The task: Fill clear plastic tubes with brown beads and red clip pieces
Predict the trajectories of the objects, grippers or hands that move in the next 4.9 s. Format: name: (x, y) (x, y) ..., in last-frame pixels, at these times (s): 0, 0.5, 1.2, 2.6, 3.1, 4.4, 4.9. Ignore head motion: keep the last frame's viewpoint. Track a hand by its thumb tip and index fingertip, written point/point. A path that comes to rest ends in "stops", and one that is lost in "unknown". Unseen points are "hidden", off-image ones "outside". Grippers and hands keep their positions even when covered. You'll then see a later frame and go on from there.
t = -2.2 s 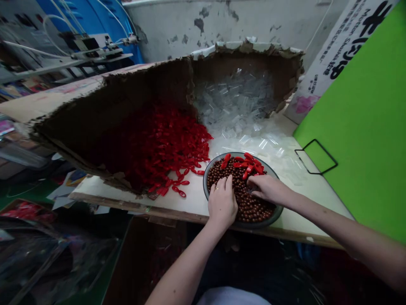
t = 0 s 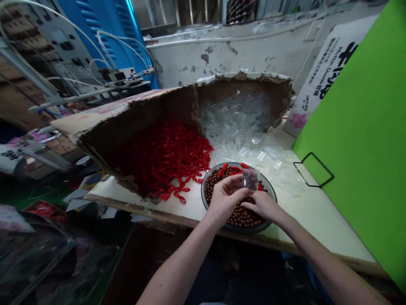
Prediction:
clear plastic tube: (251, 180) (248, 178) (244, 180) (236, 188) (237, 190) (247, 205) (189, 223)
red clip cap: hidden hidden (256, 182) (245, 183) (244, 183) (254, 204) (194, 220)
left hand: (248, 189)/(245, 176) (249, 188)/(246, 175) (244, 190)/(242, 180) (235, 187)/(236, 183) (237, 188)/(238, 184) (247, 187)/(247, 204) (194, 216)/(191, 226)
right hand: (243, 202)/(239, 198) (243, 204)/(238, 199) (256, 175)/(255, 170) (253, 193)/(247, 180) (257, 197)/(245, 179) (245, 175)/(229, 178) (276, 174)/(268, 170)

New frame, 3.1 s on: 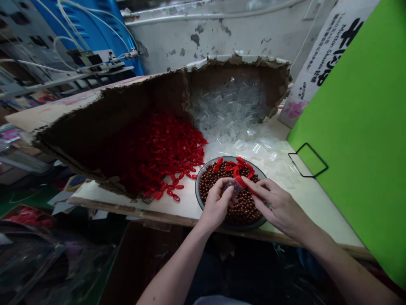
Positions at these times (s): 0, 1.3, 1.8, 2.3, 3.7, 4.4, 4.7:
clear plastic tube: (233, 188) (245, 206) (183, 225) hidden hidden hidden hidden
red clip cap: (241, 181) (253, 206) (188, 223) hidden hidden hidden hidden
clear plastic tube: hidden hidden hidden (302, 180) (230, 184) (232, 190) (230, 187)
left hand: (233, 186)/(235, 182) (245, 186)/(245, 204) (188, 218)/(186, 228) unknown
right hand: (255, 196)/(242, 177) (242, 173)/(225, 177) (275, 169)/(266, 165) (292, 182)/(294, 177) (235, 190)/(234, 183) (236, 194)/(235, 183) (240, 195)/(236, 184)

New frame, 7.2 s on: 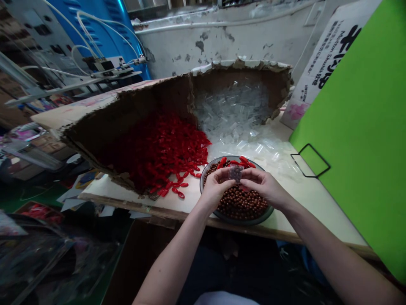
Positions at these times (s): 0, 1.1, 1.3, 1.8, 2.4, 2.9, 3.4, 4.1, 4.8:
clear plastic tube: (235, 175) (236, 175) (237, 175) (235, 181) (229, 179) (235, 179) (238, 180) (236, 184) (240, 185)
red clip cap: hidden (248, 181) (249, 173) (255, 172) (250, 176) (253, 177) (244, 172) (238, 173) (244, 175)
left hand: (238, 182)/(236, 169) (237, 179)/(234, 170) (237, 180)/(235, 171) (235, 182)/(236, 175) (228, 179)/(229, 174) (235, 182)/(234, 174) (243, 185)/(239, 176) (238, 180)/(238, 175) (239, 182)/(241, 176)
right hand: (242, 180)/(239, 175) (245, 177)/(243, 173) (249, 172)/(247, 168) (243, 180)/(241, 174) (243, 181)/(244, 178) (250, 179)/(248, 176) (247, 172)/(244, 168) (244, 176)/(239, 170) (251, 182)/(250, 173)

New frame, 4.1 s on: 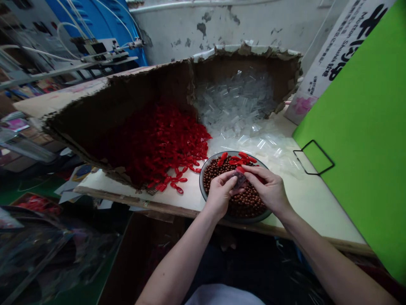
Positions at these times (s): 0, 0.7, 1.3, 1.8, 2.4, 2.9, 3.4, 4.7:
clear plastic tube: (238, 182) (242, 184) (244, 184) (249, 199) (238, 198) hidden hidden hidden
red clip cap: (240, 170) (247, 173) (249, 174) (257, 198) (247, 197) hidden hidden hidden
left hand: (240, 178)/(240, 173) (242, 180)/(243, 174) (244, 180)/(246, 176) (253, 187)/(254, 196) (240, 183)/(241, 194) unknown
right hand: (246, 174)/(242, 167) (254, 181)/(253, 171) (257, 177)/(252, 170) (253, 166)/(227, 171) (254, 164)/(230, 166) (280, 176)/(280, 173) (278, 176)/(277, 173) (235, 186)/(234, 181)

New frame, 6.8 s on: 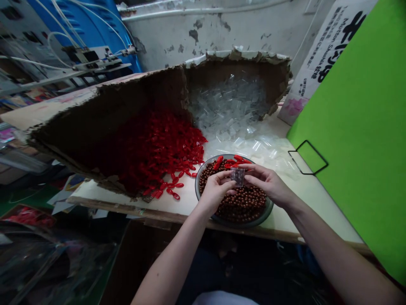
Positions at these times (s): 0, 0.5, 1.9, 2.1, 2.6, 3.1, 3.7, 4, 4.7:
clear plastic tube: (239, 177) (236, 188) (232, 189) (233, 187) (233, 183) (221, 183) (222, 185) (225, 186) (231, 193)
red clip cap: (248, 174) (248, 174) (248, 174) (248, 174) (248, 174) (248, 174) (246, 179) (241, 172) (234, 181)
left hand: (239, 182)/(237, 172) (237, 194)/(239, 185) (232, 195)/(237, 185) (232, 193)/(236, 183) (232, 189)/(234, 179) (220, 183)/(219, 178) (222, 184)/(220, 181) (226, 185)/(225, 181) (233, 189)/(235, 183)
right hand: (245, 177)/(238, 167) (246, 189)/(245, 187) (240, 193)/(235, 185) (243, 191)/(243, 184) (241, 187)/(235, 180) (257, 176)/(253, 175) (247, 181)/(245, 179) (242, 178)/(236, 168) (243, 188)/(232, 173)

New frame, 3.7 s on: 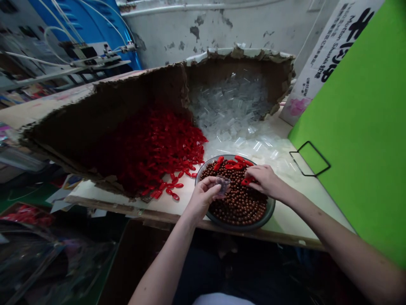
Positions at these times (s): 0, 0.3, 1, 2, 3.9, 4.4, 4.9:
clear plastic tube: (223, 186) (226, 187) (232, 195) (242, 203) hidden hidden hidden
red clip cap: (247, 180) (242, 173) (235, 183) (253, 198) hidden hidden hidden
clear plastic tube: hidden hidden hidden hidden (272, 171) (247, 183) (229, 186)
left hand: (223, 186)/(220, 182) (227, 187)/(226, 183) (234, 191)/(236, 185) (245, 201)/(248, 196) unknown
right hand: (248, 182)/(246, 180) (243, 180)/(237, 170) (244, 190)/(233, 175) (261, 165)/(246, 158) (276, 172)/(277, 167) (250, 184)/(247, 182) (233, 188)/(226, 187)

